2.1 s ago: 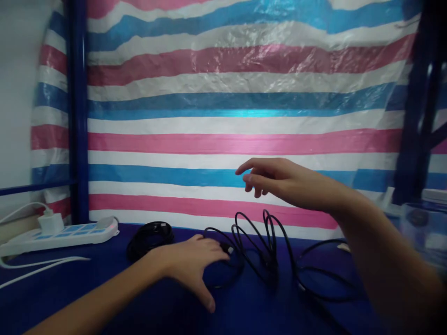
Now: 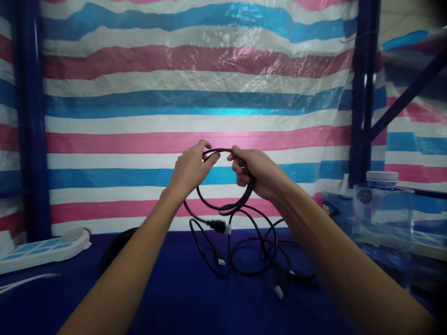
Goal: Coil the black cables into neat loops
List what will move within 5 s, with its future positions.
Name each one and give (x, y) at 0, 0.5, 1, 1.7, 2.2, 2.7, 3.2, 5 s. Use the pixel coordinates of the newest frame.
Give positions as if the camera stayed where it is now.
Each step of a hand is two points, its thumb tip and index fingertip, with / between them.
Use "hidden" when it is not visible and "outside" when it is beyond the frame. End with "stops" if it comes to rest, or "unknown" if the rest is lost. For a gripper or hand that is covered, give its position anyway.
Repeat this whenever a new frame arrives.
black HDMI cable: (225, 186) (212, 176) (222, 187) (250, 182) (248, 180) (248, 179) (249, 185) (217, 146)
left hand: (216, 154)/(213, 151) (195, 143)/(197, 149) (204, 158)/(204, 162) (220, 192)/(232, 178) (202, 179)/(230, 157) (252, 176)/(226, 189) (282, 206)/(246, 216) (240, 147)/(238, 160)
right hand: (233, 149)/(230, 160) (230, 178)/(234, 185) (233, 143)/(219, 153) (254, 149)/(251, 148) (258, 150)/(255, 148) (252, 147)/(248, 148) (249, 133)/(246, 136) (230, 204)/(232, 198)

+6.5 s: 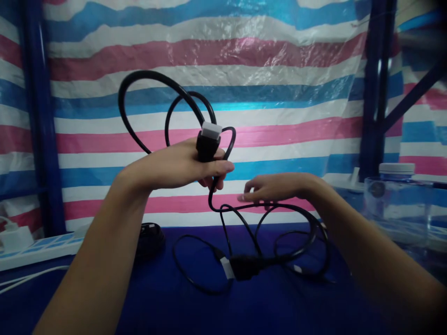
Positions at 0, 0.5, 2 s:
black HDMI cable: (199, 144) (195, 144) (166, 148)
left hand: (236, 167)/(220, 185) (236, 151)/(222, 165) (182, 135)/(179, 145)
right hand: (237, 194)/(247, 201) (233, 200)/(239, 206) (223, 210)/(229, 216)

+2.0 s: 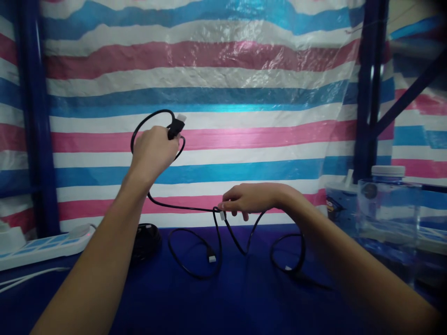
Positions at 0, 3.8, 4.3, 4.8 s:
black HDMI cable: (164, 149) (142, 120) (162, 119) (179, 118)
black HDMI cable: (244, 247) (240, 276) (241, 271) (247, 269)
left hand: (180, 136)/(177, 146) (173, 130)/(164, 132) unknown
right hand: (220, 211)/(226, 217) (234, 263)/(229, 256) (215, 243)/(221, 234) (241, 163)/(237, 163)

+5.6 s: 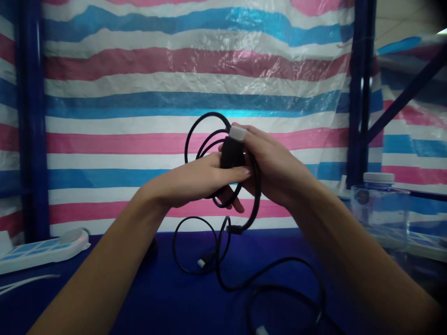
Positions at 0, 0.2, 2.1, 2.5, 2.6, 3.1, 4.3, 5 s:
black HDMI cable: (223, 167) (220, 153) (282, 166) (256, 168) (246, 164) (241, 165) (239, 170) (245, 155)
left hand: (258, 173)/(255, 183) (269, 171)/(272, 188) (334, 277)/(301, 307) (281, 199)/(262, 229) (274, 200)/(254, 226) (256, 206)/(244, 218) (226, 191)/(226, 201) (218, 155)/(224, 170)
right hand: (230, 123)/(220, 137) (244, 110)/(237, 121) (289, 91)/(203, 109) (228, 144)/(202, 146) (235, 145)/(197, 155) (290, 131)/(228, 163) (244, 140)/(252, 146) (265, 121)/(258, 119)

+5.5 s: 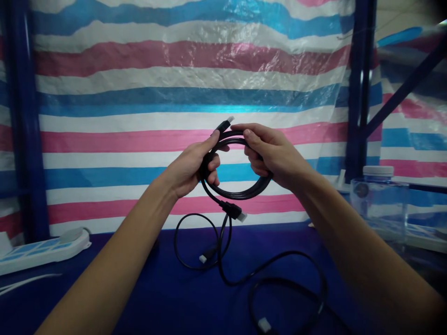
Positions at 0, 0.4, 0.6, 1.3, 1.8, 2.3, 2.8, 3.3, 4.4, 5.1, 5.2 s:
black HDMI cable: (235, 166) (225, 180) (231, 179) (199, 104) (214, 115) (217, 148) (226, 159) (232, 163) (223, 168) (229, 166) (238, 154)
left hand: (225, 133)/(229, 148) (222, 140)/(226, 149) (243, 127)/(233, 151) (141, 65)/(161, 122) (172, 104)/(188, 120) (203, 101)/(209, 129) (228, 122)/(215, 146) (216, 116)/(224, 139) (219, 142)/(217, 156) (223, 136)/(229, 147) (222, 130)/(234, 140)
right hand: (243, 133)/(230, 129) (229, 142)/(217, 142) (237, 133)/(225, 128) (231, 117)/(209, 133) (230, 138)/(242, 87) (232, 156)/(222, 128) (234, 154)/(227, 113) (241, 143)/(240, 149) (246, 158)/(236, 128) (244, 149)/(235, 134) (250, 137)/(248, 131)

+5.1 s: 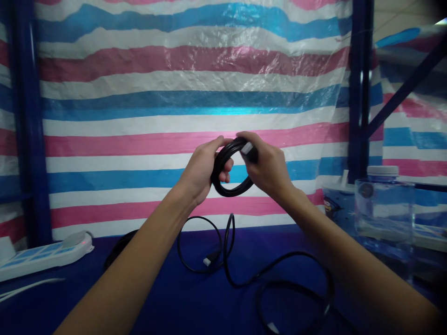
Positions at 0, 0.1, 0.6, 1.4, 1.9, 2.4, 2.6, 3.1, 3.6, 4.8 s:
black HDMI cable: (233, 167) (242, 155) (248, 144) (235, 164) (238, 143) (234, 161) (234, 161) (237, 164) (240, 159) (245, 157)
left hand: (227, 138)/(233, 148) (226, 132)/(238, 141) (234, 121)/(257, 140) (222, 129)/(225, 142) (210, 126)/(230, 133) (216, 135)/(227, 146) (217, 131)/(225, 141) (226, 123)/(235, 137) (238, 122)/(238, 119) (232, 117)/(235, 137)
right hand: (247, 150)/(238, 136) (254, 138)/(251, 133) (252, 136)/(261, 115) (235, 151)/(236, 147) (251, 141)/(249, 122) (246, 152)/(236, 136) (238, 151)/(234, 145) (241, 156)/(237, 154) (239, 147)/(240, 134) (241, 158)/(236, 151)

